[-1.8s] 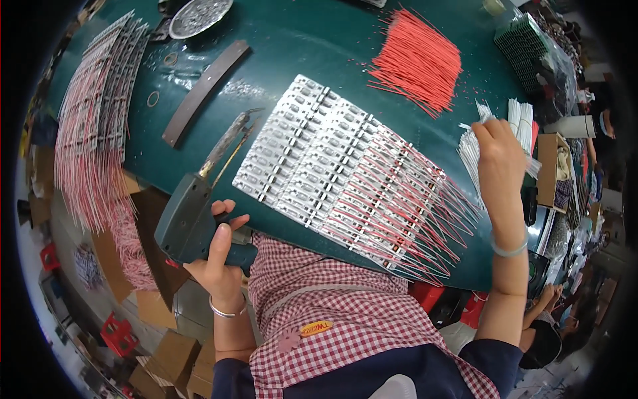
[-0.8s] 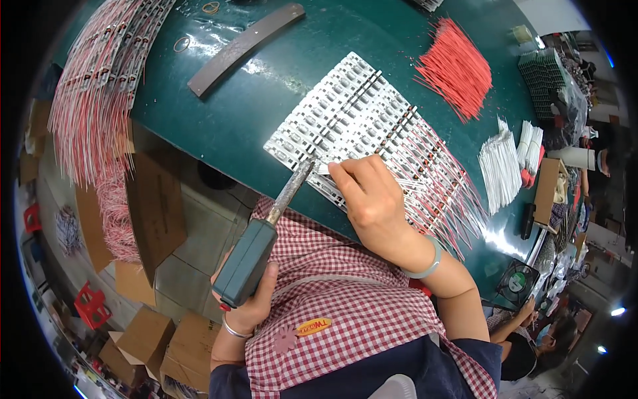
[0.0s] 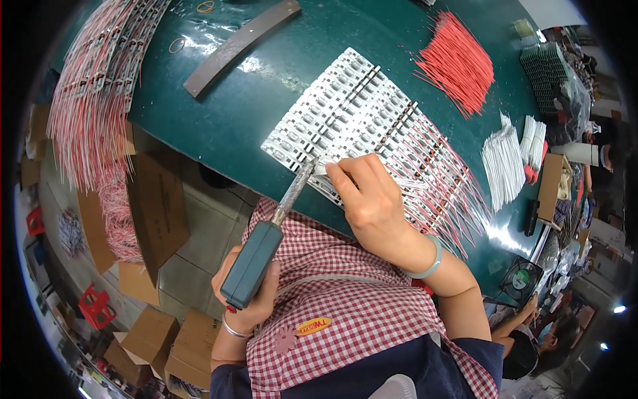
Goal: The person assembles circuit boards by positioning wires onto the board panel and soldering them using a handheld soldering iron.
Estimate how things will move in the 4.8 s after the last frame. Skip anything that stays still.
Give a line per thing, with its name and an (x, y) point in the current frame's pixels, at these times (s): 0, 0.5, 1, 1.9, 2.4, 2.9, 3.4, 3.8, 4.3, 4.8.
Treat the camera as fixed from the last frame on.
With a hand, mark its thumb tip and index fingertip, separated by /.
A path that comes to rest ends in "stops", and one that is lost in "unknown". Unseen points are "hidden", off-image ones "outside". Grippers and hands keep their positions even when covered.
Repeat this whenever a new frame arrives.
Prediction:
dark green soldering gun: (261, 241) (261, 240) (268, 236) (265, 233) (265, 230) (262, 230) (271, 223) (261, 227) (271, 216) (275, 216)
small bunch of white wires: (323, 169) (331, 160) (329, 162) (335, 153) (333, 154) (340, 146) (338, 146) (338, 148) (342, 140) (342, 141)
left hand: (274, 267)/(263, 255) (274, 265)/(264, 251) (277, 261)/(269, 249) (276, 259)/(267, 245) (275, 258)/(267, 246) (275, 255)/(266, 238) (279, 251)/(271, 237) (276, 251)/(266, 236) (281, 245)/(271, 228) (283, 244)/(275, 232)
right hand: (346, 187)/(331, 164) (350, 187)/(342, 158) (348, 185)/(339, 158) (354, 179)/(348, 150) (352, 181)/(346, 152) (358, 175)/(352, 144) (355, 175)/(351, 143) (355, 176)/(350, 145) (360, 169)/(356, 136) (359, 171)/(355, 138)

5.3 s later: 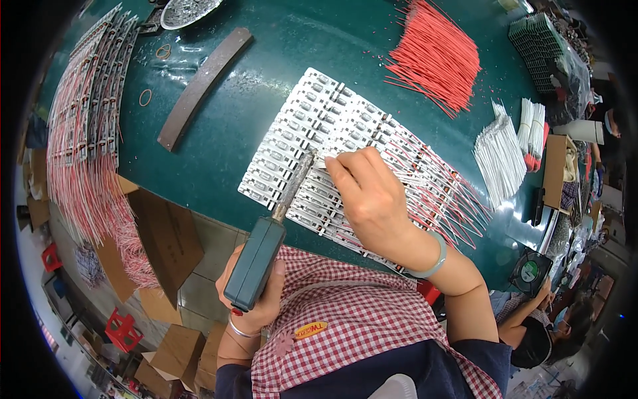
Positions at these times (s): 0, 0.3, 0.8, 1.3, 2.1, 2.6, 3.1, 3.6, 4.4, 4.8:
dark green soldering gun: (263, 239) (267, 233) (272, 230) (262, 232) (265, 226) (267, 221) (273, 218) (277, 217) (269, 214) (276, 210)
small bunch of white wires: (322, 162) (326, 151) (326, 153) (330, 146) (332, 147) (335, 140) (335, 140) (333, 141) (341, 133) (337, 135)
left hand: (278, 264)/(268, 251) (279, 256)/(269, 242) (281, 256)/(273, 246) (277, 256)/(266, 240) (278, 254)/(269, 241) (279, 251)/(267, 232) (283, 250)/(272, 233) (284, 248)/(275, 234) (282, 245)/(270, 226) (286, 243)/(277, 227)
right hand: (346, 186)/(334, 157) (349, 176)/(337, 148) (346, 181)/(338, 150) (350, 176)/(342, 145) (348, 174)/(342, 145) (355, 167)/(348, 137) (354, 168)/(346, 139) (352, 168)/(345, 140) (358, 161)/(353, 132) (355, 163)/(349, 135)

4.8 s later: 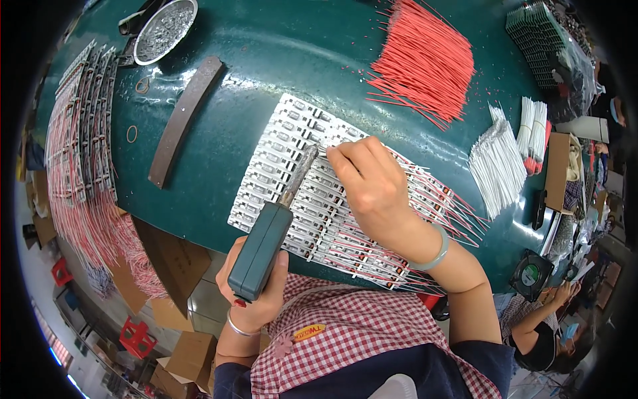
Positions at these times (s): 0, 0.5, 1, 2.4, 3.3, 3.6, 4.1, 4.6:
dark green soldering gun: (269, 227) (257, 237) (267, 223) (273, 211) (250, 224) (233, 216) (235, 219) (242, 215)
small bunch of white wires: (324, 151) (324, 151) (328, 145) (332, 136) (361, 136) (473, 152) hidden hidden
left hand: (280, 258)/(271, 244) (275, 262)/(262, 245) (279, 252)/(268, 237) (285, 242)/(273, 229) (268, 252)/(253, 229) (255, 242)/(239, 223) stops
right hand: (344, 177)/(336, 150) (342, 179)/(334, 152) (347, 170)/(339, 145) (351, 160)/(344, 136) (383, 156)/(376, 137) (476, 161)/(477, 152) (406, 93)/(402, 73) (421, 85)/(412, 71)

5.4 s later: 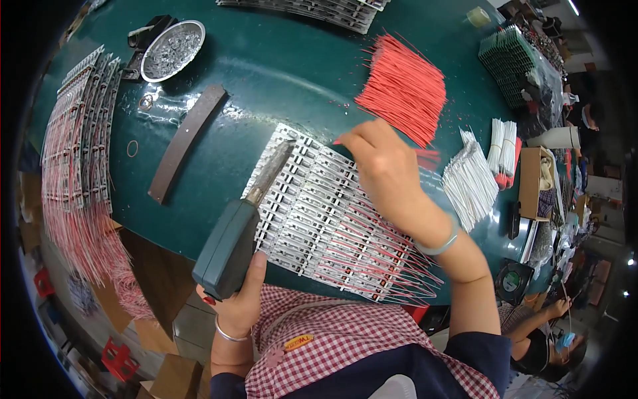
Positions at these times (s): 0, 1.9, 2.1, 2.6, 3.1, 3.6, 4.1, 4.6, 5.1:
dark green soldering gun: (234, 225) (259, 225) (263, 225) (271, 223) (256, 232) (264, 233) (263, 236) (253, 243) (266, 240)
small bunch of red wires: (339, 142) (322, 161) (320, 162) (321, 163) (324, 161) (318, 169) (316, 169) (315, 175) (314, 176)
left hand: (253, 256)/(237, 236) (275, 254)/(261, 241) (276, 254)/(263, 240) (280, 255)/(269, 243) (273, 261)/(259, 245) (276, 263)/(263, 246) (276, 265)/(264, 252) (269, 269)/(256, 254) (274, 265)/(264, 256)
right hand: (356, 155)/(346, 144) (337, 181)/(330, 160) (336, 180)/(328, 159) (336, 182)/(329, 160) (339, 180)/(333, 159) (336, 187)/(325, 165) (333, 187)/(321, 166) (333, 193)/(322, 173) (329, 193)/(322, 174)

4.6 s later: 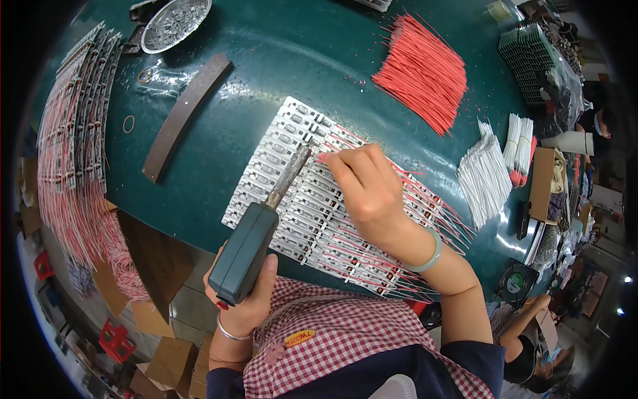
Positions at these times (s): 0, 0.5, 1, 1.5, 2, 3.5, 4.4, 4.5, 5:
dark green soldering gun: (253, 228) (267, 225) (252, 233) (259, 234) (258, 236) (246, 250) (260, 247) (260, 247) (246, 254)
small bunch of red wires: (324, 158) (322, 158) (321, 157) (317, 165) (317, 165) (316, 170) (311, 178) stops
left hand: (270, 257)/(256, 241) (275, 253)/(264, 244) (269, 262)/(253, 247) (272, 264)/(259, 249) (272, 266)/(260, 253) (263, 273)/(250, 260) (269, 273)/(259, 262) (269, 272)/(259, 262) (264, 278)/(249, 264)
right hand: (341, 178)/(332, 155) (338, 177)/(331, 156) (339, 176)/(332, 156) (334, 182)/(329, 161) (336, 185)/(328, 161) (333, 192)/(326, 167) (329, 198)/(321, 174) stops

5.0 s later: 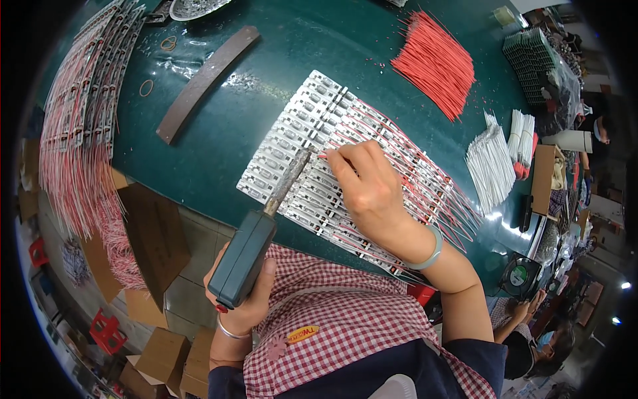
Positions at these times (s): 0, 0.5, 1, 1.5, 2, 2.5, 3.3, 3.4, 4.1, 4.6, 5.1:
dark green soldering gun: (251, 234) (257, 234) (262, 232) (258, 234) (259, 231) (246, 239) (254, 236) (241, 239) (249, 238) (242, 239) (84, 52)
left hand: (268, 261)/(254, 245) (270, 261)/(258, 247) (274, 259)/(263, 246) (272, 261)/(260, 247) (274, 257)/(264, 245) (264, 265)/(251, 246) (270, 263)/(260, 251) (264, 264)/(250, 249) (263, 262)/(253, 250) (254, 260)/(243, 250) (121, 69)/(114, 66)
right hand: (342, 175)/(336, 153) (338, 181)/(332, 161) (337, 178)/(331, 160) (340, 180)/(334, 160) (340, 180)/(333, 159) (339, 181)/(334, 160) (335, 182)/(331, 163) (335, 183)/(330, 164) (332, 190)/(328, 168) (331, 190)/(326, 167) (371, 167)/(365, 148)

